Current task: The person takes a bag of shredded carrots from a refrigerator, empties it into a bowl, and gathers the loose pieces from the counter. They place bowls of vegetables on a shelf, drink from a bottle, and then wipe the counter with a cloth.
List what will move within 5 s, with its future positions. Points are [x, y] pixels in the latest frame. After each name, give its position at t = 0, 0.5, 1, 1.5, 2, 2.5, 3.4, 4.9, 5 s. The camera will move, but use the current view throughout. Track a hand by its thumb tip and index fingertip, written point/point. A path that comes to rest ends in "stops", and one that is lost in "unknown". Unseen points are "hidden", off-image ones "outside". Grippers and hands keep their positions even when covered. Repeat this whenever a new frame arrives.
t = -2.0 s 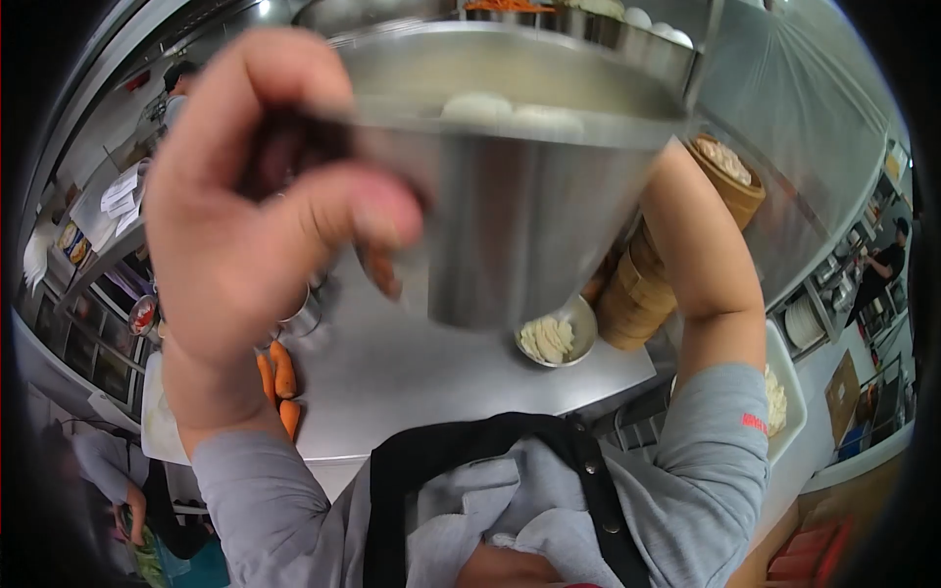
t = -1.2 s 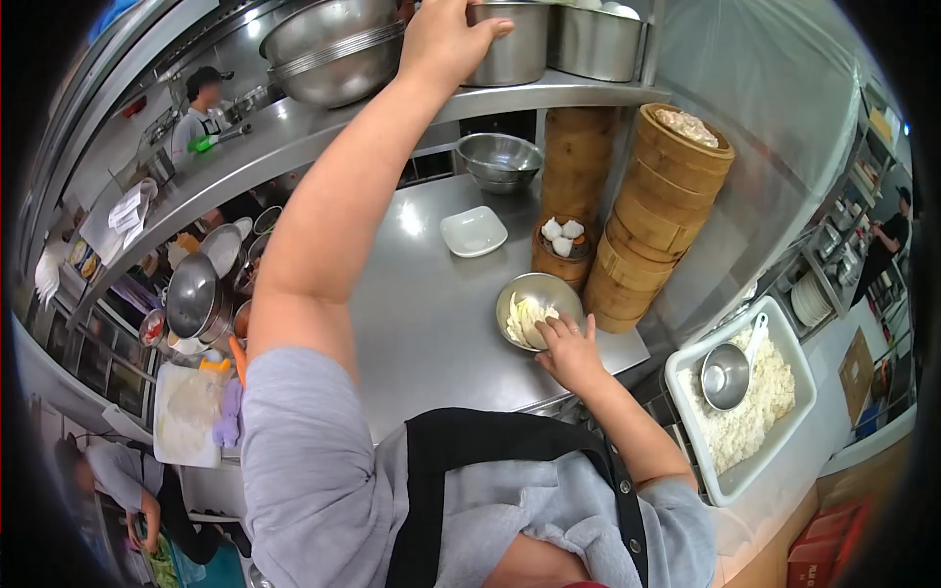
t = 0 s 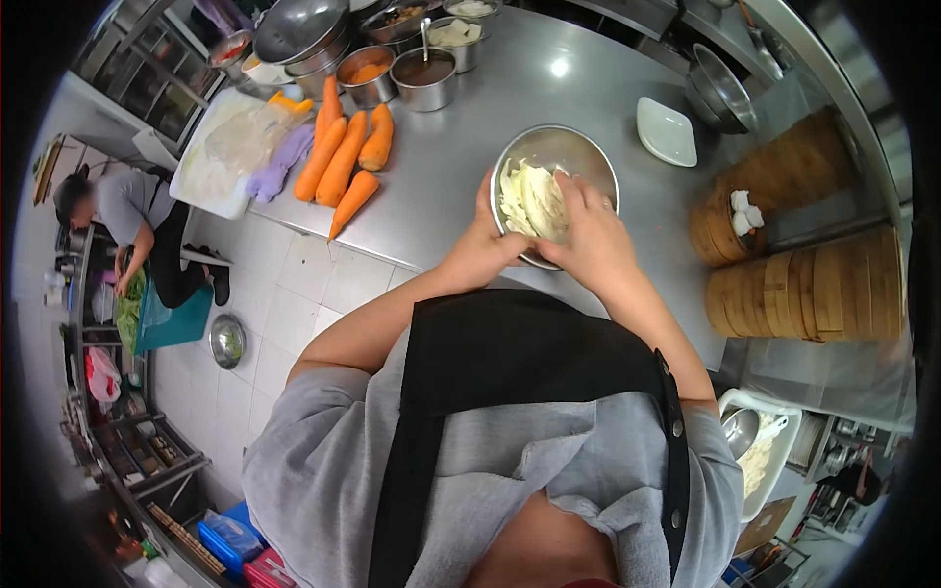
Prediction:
small steel bowl of sliced pale vegetables: [554, 191] [535, 196] [566, 200] [593, 214] [710, 197] hidden hidden hidden hidden
left hand: [523, 236]/[493, 170] [515, 238]/[497, 183] [531, 240]/[509, 182] [546, 241]/[535, 190] [563, 200]/[575, 176] [501, 242]/[505, 237] [501, 245]/[502, 244] stops
right hand: [548, 238]/[567, 182] [571, 193]/[567, 175] [554, 236]/[579, 178] [551, 241]/[568, 192] [649, 276]/[653, 257] unknown

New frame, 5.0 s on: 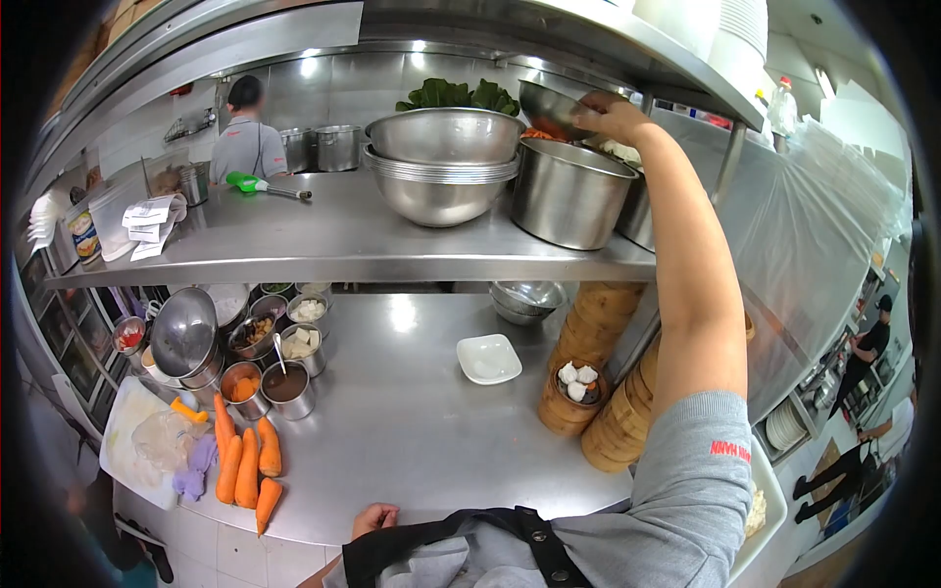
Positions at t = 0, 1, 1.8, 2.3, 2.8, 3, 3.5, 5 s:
left hand: [394, 512]/[394, 512] [395, 512]/[395, 511] [394, 513]/[395, 512] [396, 513]/[396, 512] [394, 512]/[394, 516] [390, 508]/[393, 515] [373, 478]/[347, 458] [457, 559]/[465, 554]
right hand: [574, 121]/[578, 107] [561, 106]/[573, 105] [550, 118]/[573, 112] [552, 131]/[574, 122] [590, 95]/[599, 93] [632, 182]/[627, 176] [538, 470]/[535, 469] [487, 386]/[476, 393]

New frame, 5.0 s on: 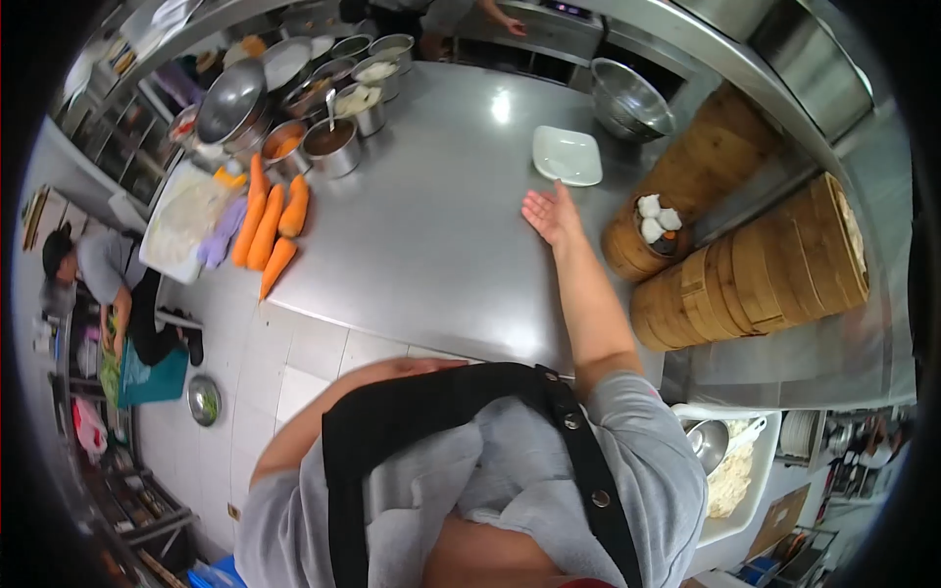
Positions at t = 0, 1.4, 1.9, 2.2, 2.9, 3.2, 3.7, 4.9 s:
clear plastic bag: [197, 215] [197, 215] [197, 215] [197, 215] [195, 192] [169, 214] [182, 205] [182, 196]
left hand: [433, 372]/[446, 368] [402, 355]/[419, 346] [365, 359]/[382, 363] [297, 352]/[310, 351] [180, 209]/[173, 199] [157, 228]/[155, 209] [162, 225]/[162, 214] [153, 183]/[162, 180]
right hand: [554, 184]/[540, 189] [456, 249]/[445, 246] [382, 386]/[378, 391] [372, 287]/[368, 285] [222, 308]/[222, 301] [180, 248]/[186, 203] [198, 184]/[193, 182] [192, 170]/[192, 176]

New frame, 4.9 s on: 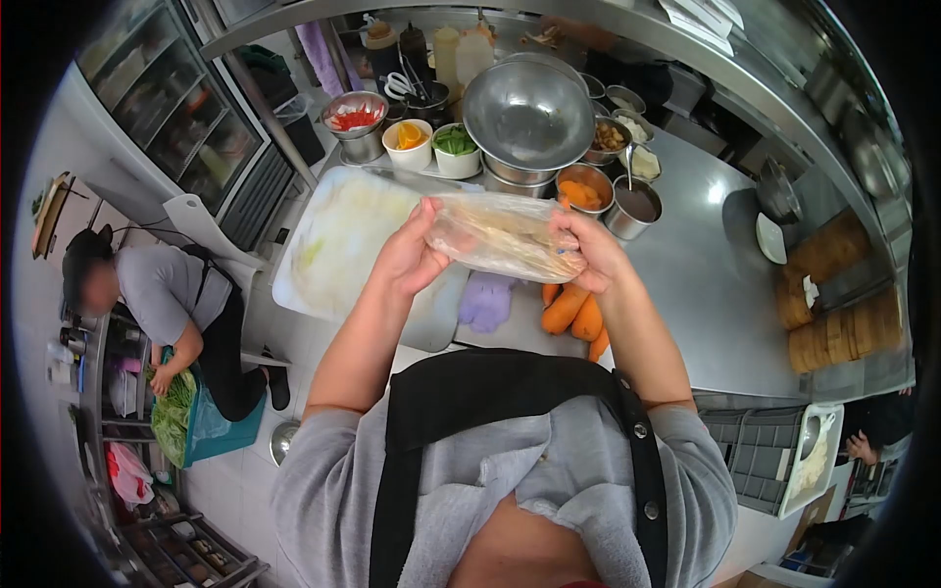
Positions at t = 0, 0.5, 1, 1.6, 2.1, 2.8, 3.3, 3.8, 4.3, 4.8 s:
clear plastic bag: [503, 237] [532, 94] [529, 97] [530, 109] [532, 119] stops
purple cloth: [487, 301] [487, 301] [487, 301] [487, 301] [502, 279] [512, 284] [512, 284] [508, 259] [504, 259] [497, 285]
left hand: [429, 200]/[450, 199] [494, 108]/[505, 86] [509, 128]/[520, 99] [520, 130]/[522, 97] [519, 291]/[522, 273] [540, 233]/[538, 226] [542, 166]/[544, 157] [518, 299]/[528, 275] [518, 298]/[525, 278] [410, 105]/[406, 108]
right hand: [558, 209]/[560, 218] [566, 81]/[572, 76] [539, 121]/[527, 85] [536, 125]/[531, 102] [619, 238]/[615, 229] [663, 299]/[659, 293] [698, 362]/[706, 366] [679, 347]/[700, 340] [656, 334]/[667, 325] [644, 329]/[656, 319]

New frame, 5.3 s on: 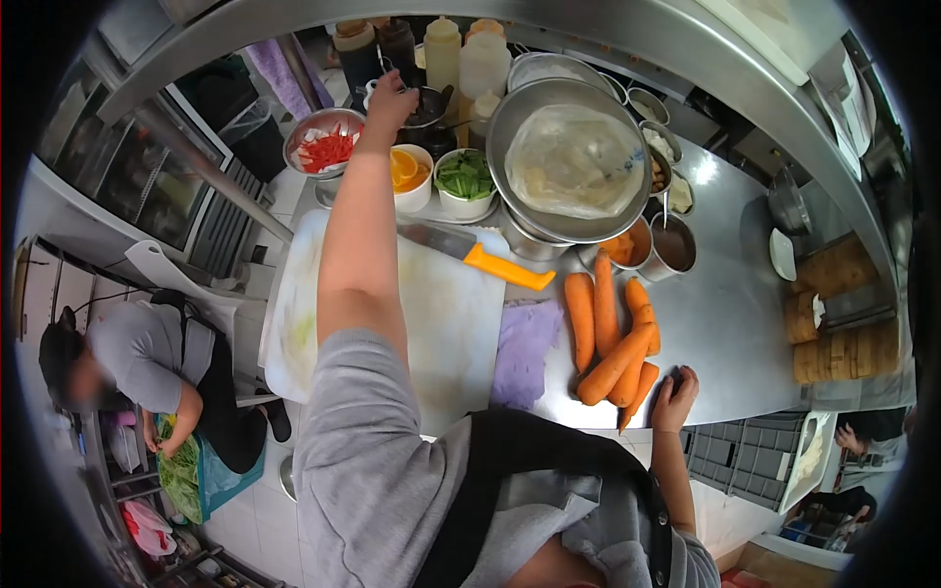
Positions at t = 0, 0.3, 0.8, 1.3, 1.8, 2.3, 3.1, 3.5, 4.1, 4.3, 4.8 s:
purple cloth: [526, 353] [526, 353] [526, 353] [526, 353] [526, 353] [526, 353] [523, 338] [493, 390] [527, 394] [500, 420] [493, 435]
black-handled peeler: hidden hidden hidden hidden hidden [504, 328] [465, 393] [477, 403] [495, 417] [507, 385] [447, 437]
left hand: [412, 86]/[398, 73] [367, 81]/[351, 78] [398, 68]/[369, 54] [420, 61]/[420, 51] [405, 28]/[390, 16] [513, 345]/[492, 344] [471, 433]/[469, 419] [505, 424]/[492, 410] [503, 474]/[490, 455] [512, 465]/[505, 446] [426, 450]/[445, 437]
right hand: [672, 380]/[683, 369] [672, 380]/[681, 370] [672, 380]/[680, 371] [671, 381]/[681, 371] [674, 385]/[684, 377] [672, 384]/[682, 373] [512, 381]/[511, 345] [514, 424]/[503, 400] [549, 430]/[532, 407] [513, 461]/[507, 436] [514, 483]/[516, 451]

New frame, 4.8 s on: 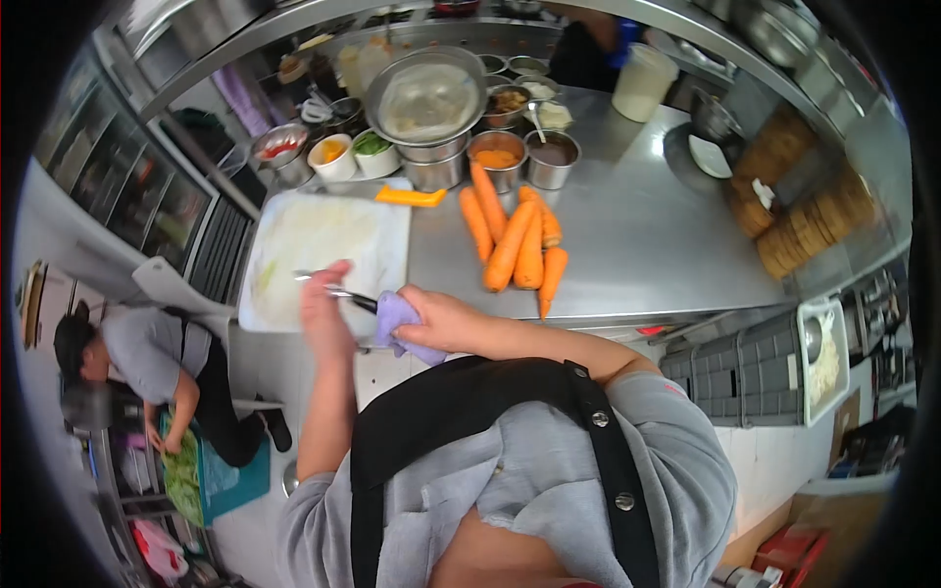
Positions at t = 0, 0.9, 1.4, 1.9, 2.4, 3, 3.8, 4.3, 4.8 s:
purple cloth: [407, 326] [432, 261] stops
black-handled peeler: [341, 291] [576, 243] [596, 245] [599, 243] [592, 256] [590, 265] [590, 265] [590, 265] hidden
large whole carrot: [509, 245] [509, 245] [496, 244] [464, 240] [460, 234] stops
left hand: [313, 281]/[332, 278] [467, 273]/[461, 255] [501, 256]/[484, 236] [460, 230]/[477, 233] [463, 256]/[450, 238] [359, 363]/[367, 382] [210, 356]/[212, 354] [210, 265]/[217, 273] [281, 232]/[283, 229]
right hand: [401, 333]/[404, 308] [564, 274]/[570, 264] [598, 270]/[607, 256] [600, 270]/[611, 254] [594, 274]/[602, 257] [501, 337]/[493, 329] [222, 317]/[224, 316] [277, 218]/[280, 211] [268, 229]/[270, 218]

